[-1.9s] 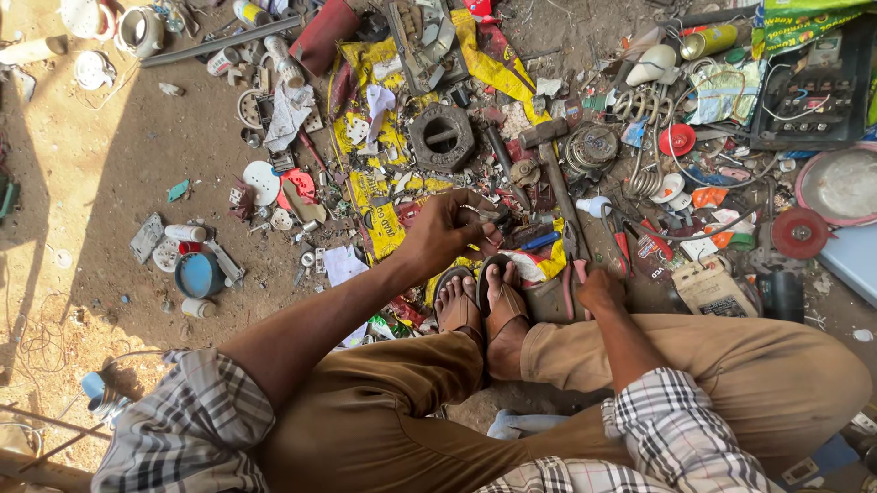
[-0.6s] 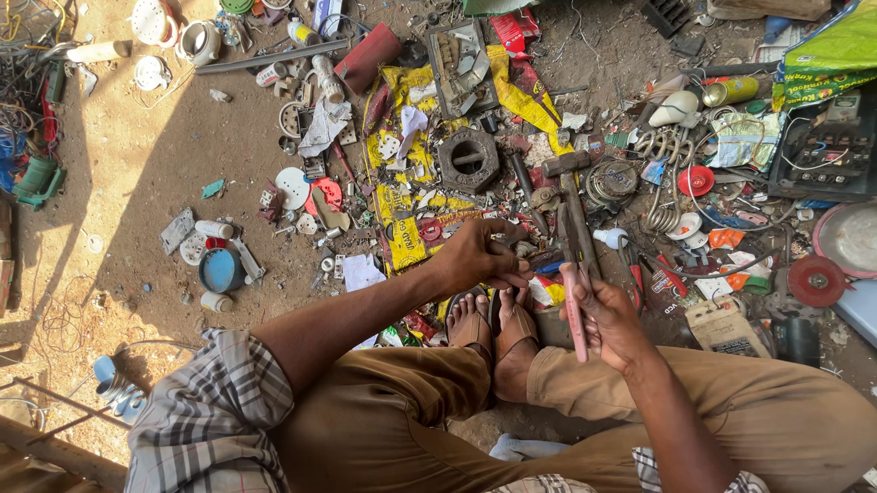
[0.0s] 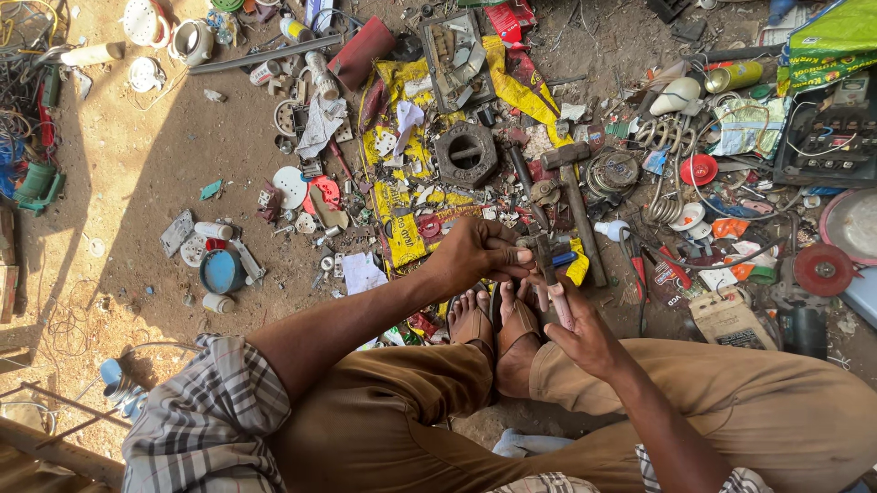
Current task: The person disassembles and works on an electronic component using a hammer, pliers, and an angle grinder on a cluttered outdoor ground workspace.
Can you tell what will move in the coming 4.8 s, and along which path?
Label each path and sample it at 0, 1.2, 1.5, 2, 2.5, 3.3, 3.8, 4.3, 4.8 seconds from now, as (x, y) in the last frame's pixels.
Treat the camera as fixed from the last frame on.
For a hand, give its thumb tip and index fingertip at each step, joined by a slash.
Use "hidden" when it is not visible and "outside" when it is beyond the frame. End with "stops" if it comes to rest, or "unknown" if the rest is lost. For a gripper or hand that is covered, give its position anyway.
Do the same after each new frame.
pink-handled pliers: (551, 281) (544, 278) (554, 286) (562, 310) (557, 287) (529, 288) (538, 290) (544, 311) (680, 258)
small metal piece: (526, 245) (520, 258) (529, 256) (542, 274) (528, 262) (521, 249) (517, 241) (523, 255) hidden
left hand: (525, 253)/(526, 256) (522, 268)/(512, 263) (529, 266)/(515, 275) (535, 285)/(530, 296) (515, 268)/(520, 252) (485, 268)/(481, 256) (511, 248)/(511, 247) (506, 251)/(526, 259) (478, 256)/(482, 251)
right hand: (552, 324)/(541, 274) (547, 302)/(547, 286) (547, 325)/(546, 326) (578, 365)/(562, 366) (553, 336)/(533, 298) (520, 319)/(523, 304) (531, 321)/(524, 336) (585, 332)/(527, 331) (641, 269)/(634, 271)

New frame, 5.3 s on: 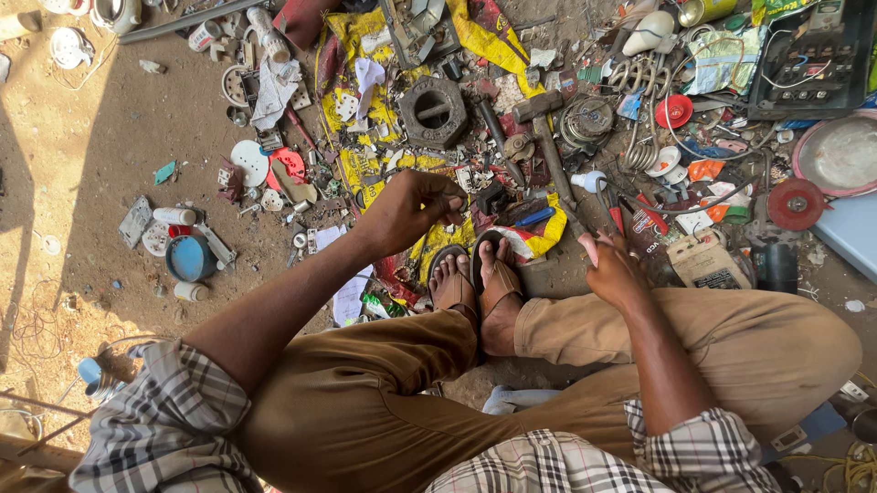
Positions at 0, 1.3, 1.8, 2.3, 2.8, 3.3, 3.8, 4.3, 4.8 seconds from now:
pink-handled pliers: (582, 236) (611, 255) stops
angle grinder with red disc: (780, 241) (780, 241) (780, 241) (780, 241) (780, 241) (780, 241) outside (808, 173) (784, 199)
left hand: (457, 201)/(459, 210) (459, 237)/(468, 219) (423, 223)/(423, 211) (432, 214)/(431, 202) (413, 232)/(412, 223) (421, 226)/(418, 219) (478, 213)/(477, 192) (752, 277)/(727, 131) (726, 261)/(727, 185)
right hand: (593, 269)/(587, 243) outside unknown

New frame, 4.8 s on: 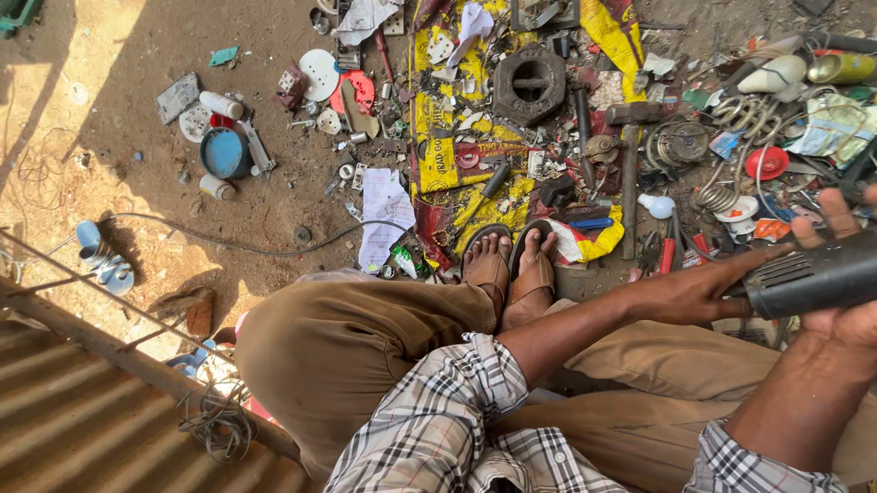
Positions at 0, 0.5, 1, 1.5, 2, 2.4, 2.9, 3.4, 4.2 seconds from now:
angle grinder with red disc: (829, 274) (809, 263) (783, 196) (684, 188) (610, 142) (605, 140) (611, 130) (610, 133) (607, 125)
black electronic component: (555, 192) (555, 192) (559, 188) (541, 113) (533, 103) stops
left hand: (761, 314)/(789, 245) (673, 279)/(686, 220) (550, 203)/(569, 169) (554, 136)/(540, 98) (543, 126)/(527, 84) (540, 129)/(530, 82) (546, 121)/(530, 82) (549, 120)/(533, 78) (550, 122)/(535, 76)
right hand: outside/(859, 252) (837, 244)/(822, 239) (722, 224)/(742, 205) (648, 221)/(676, 199) (596, 185)/(625, 152) (593, 184)/(624, 144) (598, 176)/(628, 137) (601, 181)/(632, 141) (599, 177)/(634, 133)

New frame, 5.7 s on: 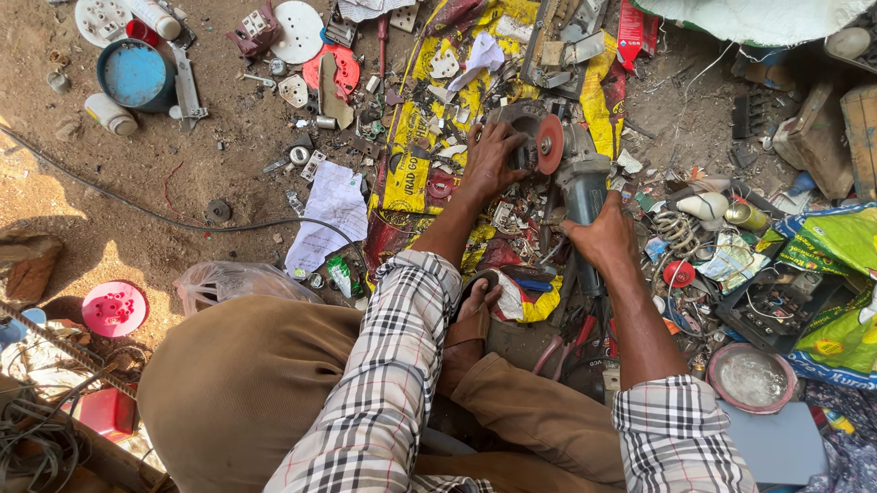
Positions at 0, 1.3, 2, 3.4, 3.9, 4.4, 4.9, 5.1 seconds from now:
angle grinder with red disc: (582, 185) (578, 180) (588, 185) (579, 175) (584, 174) (612, 239) (671, 304) (689, 314)
left hand: (530, 180)/(528, 136) (523, 178)/(527, 134) (527, 179)/(525, 132) (523, 181)/(527, 135) (528, 174)/(532, 129) (531, 174)/(525, 123) (517, 176)/(512, 105) (545, 185)/(539, 145)
right hand: (565, 227)/(609, 197) (563, 219)/(605, 196) (569, 228)/(613, 199) (563, 216)/(608, 188) (568, 218)/(609, 190) (588, 268)/(608, 245) (637, 327)/(635, 313) (661, 333)/(643, 316)

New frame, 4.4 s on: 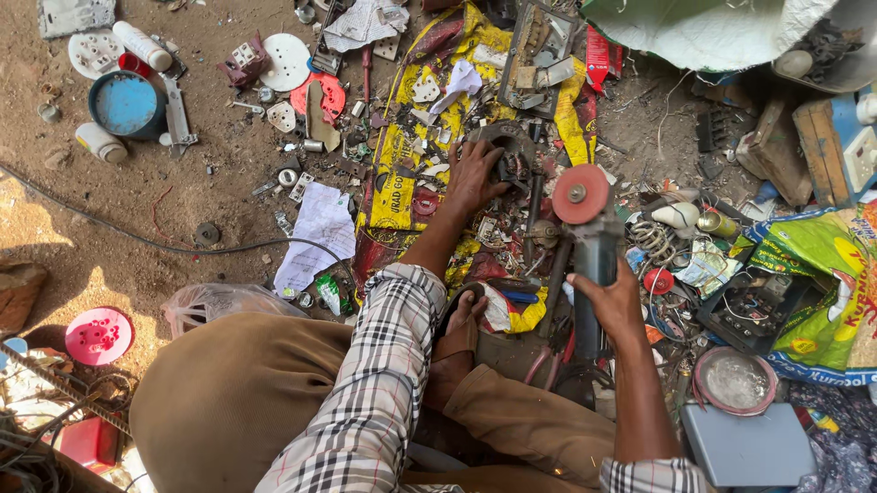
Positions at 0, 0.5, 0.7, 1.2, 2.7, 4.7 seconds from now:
angle grinder with red disc: (592, 249) (651, 309) (668, 318) (773, 398) outside hidden
black electronic component: (507, 167) (501, 164) (503, 159) (503, 159) (503, 159) (485, 153)
left hand: (513, 190)/(505, 142) (500, 192)/(492, 125) (526, 199)/(519, 162) (618, 399)/(688, 429) (282, 228)/(288, 212) (501, 171)/(466, 138)
right hand: (571, 278)/(589, 255) (621, 332)/(618, 320) (643, 337)/(626, 322) (721, 393)/(715, 370) outside (720, 384)/(736, 379)

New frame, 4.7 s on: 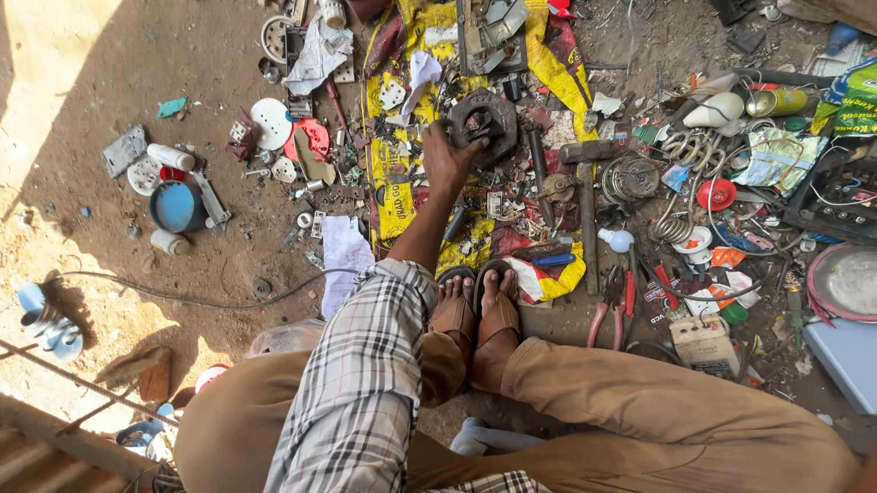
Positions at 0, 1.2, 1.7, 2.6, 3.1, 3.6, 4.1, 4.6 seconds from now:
black electronic component: (467, 130) (481, 139) (502, 193) (539, 219) (558, 214) (567, 221) (567, 220) (554, 214)
blue and yellow screwdriver: (548, 260) (538, 270) (622, 246) (629, 289) (628, 282) (639, 277) (636, 284) (611, 294)
left hand: (490, 141)/(446, 122) (499, 155)/(469, 119) (492, 191)/(492, 170) (526, 188)/(554, 194) (546, 185)/(569, 191) (557, 187)/(585, 198) (549, 186)/(584, 199) (527, 182)/(561, 188)
right hand: (826, 294)/(849, 281) (557, 266)/(545, 256) (649, 271)/(646, 247) (653, 317)/(653, 294) (631, 310)/(642, 282) (644, 303)/(652, 277) (634, 301)/(640, 275) (628, 308)/(603, 300)

